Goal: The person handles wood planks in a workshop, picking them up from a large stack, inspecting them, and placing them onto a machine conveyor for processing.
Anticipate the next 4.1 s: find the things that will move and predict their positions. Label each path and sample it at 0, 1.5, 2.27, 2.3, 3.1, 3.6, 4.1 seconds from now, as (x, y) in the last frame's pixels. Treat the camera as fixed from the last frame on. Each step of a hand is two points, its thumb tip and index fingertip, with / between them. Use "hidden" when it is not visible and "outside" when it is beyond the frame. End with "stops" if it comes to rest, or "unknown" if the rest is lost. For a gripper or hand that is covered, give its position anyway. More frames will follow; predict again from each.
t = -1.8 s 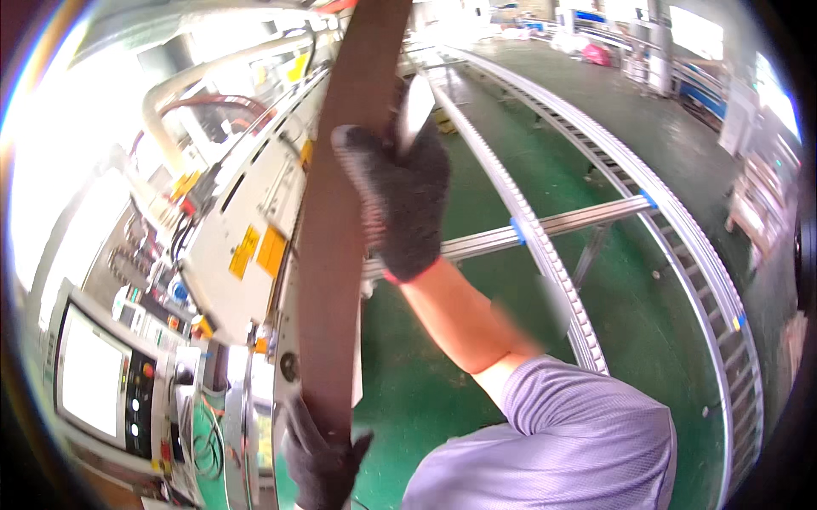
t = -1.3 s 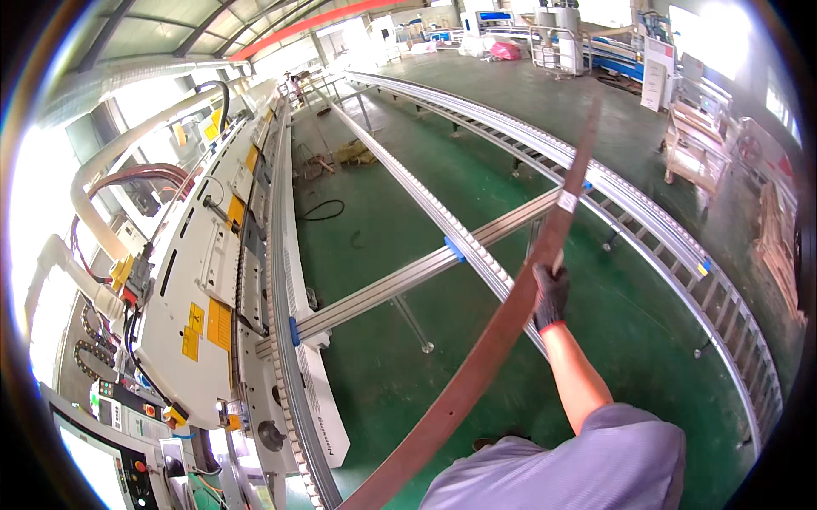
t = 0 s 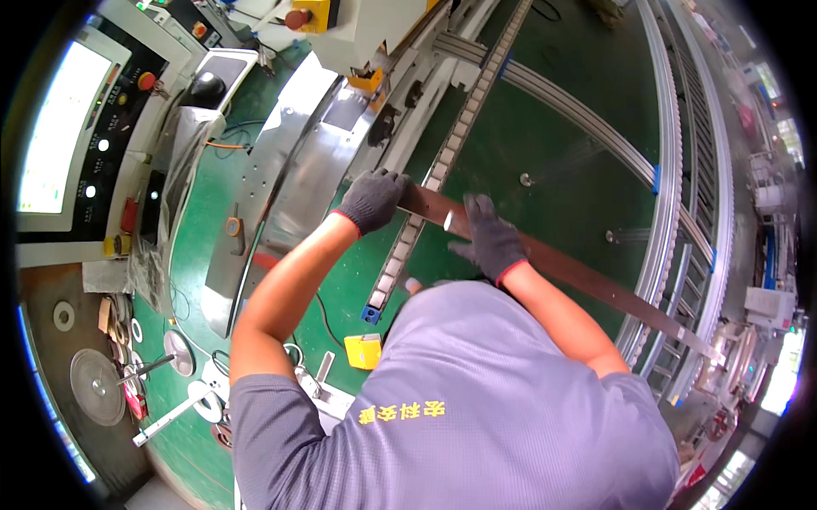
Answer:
long brown wood plank: (543, 258) (463, 200) (490, 194) (491, 192) (480, 173) (486, 171) (494, 160)
small metal scraper blade: (448, 221) (412, 182) (410, 157) (409, 155) (415, 144) (418, 138) (428, 127)
left hand: (393, 198)/(400, 185) (370, 236)/(367, 250) (389, 177)/(379, 153) (392, 176)/(381, 152) (410, 149)/(403, 141) (417, 148)/(408, 135) (414, 121)/(416, 122)
right hand: (458, 245)/(472, 202) (418, 201)/(434, 176) (424, 170)/(407, 145) (424, 166)/(408, 143) (424, 156)/(410, 131) (429, 147)/(409, 120) (439, 137)/(428, 116)

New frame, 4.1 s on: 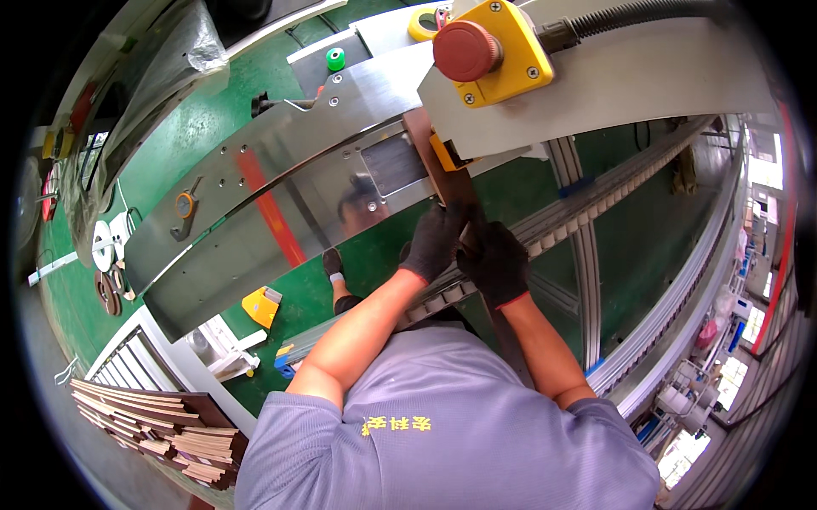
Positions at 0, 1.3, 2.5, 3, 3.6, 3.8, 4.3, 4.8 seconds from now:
long brown wood plank: (492, 303) (639, 290) hidden hidden hidden hidden hidden hidden
long brown wood plank: hidden hidden (148, 459) (154, 443) (149, 445) (159, 453) outside outside
small metal scraper blade: (466, 235) hidden hidden (280, 334) (250, 346) (241, 350) hidden hidden
left hand: (460, 213)/(459, 209) (552, 295)/(557, 270) (226, 394)/(219, 402) (202, 401)/(214, 411) (223, 396)/(225, 396) (266, 380)/(266, 378) (307, 471)/(297, 463) outside
right hand: (466, 253)/(476, 224) (546, 289)/(548, 264) (394, 311)/(374, 291) (284, 339)/(275, 325) (264, 328)/(260, 315) (250, 357)/(240, 349) (234, 454)/(221, 440) (247, 507)/(244, 494)

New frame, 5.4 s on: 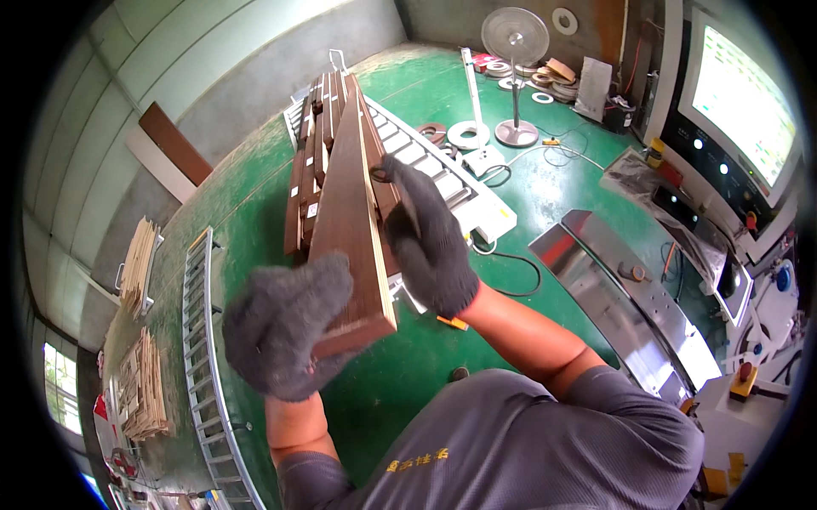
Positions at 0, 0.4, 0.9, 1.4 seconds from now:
long brown wood plank: (349, 191) (367, 133) (385, 126) (403, 134)
small metal scraper blade: hidden (425, 241) (456, 226) (483, 230)
left hand: (383, 315)/(339, 273) (419, 250)/(371, 202) (457, 240)/(413, 191) (479, 253)/(454, 221)
right hand: (391, 238)/(385, 172) (397, 254)/(391, 165) (428, 241)/(432, 153) (458, 257)/(464, 171)

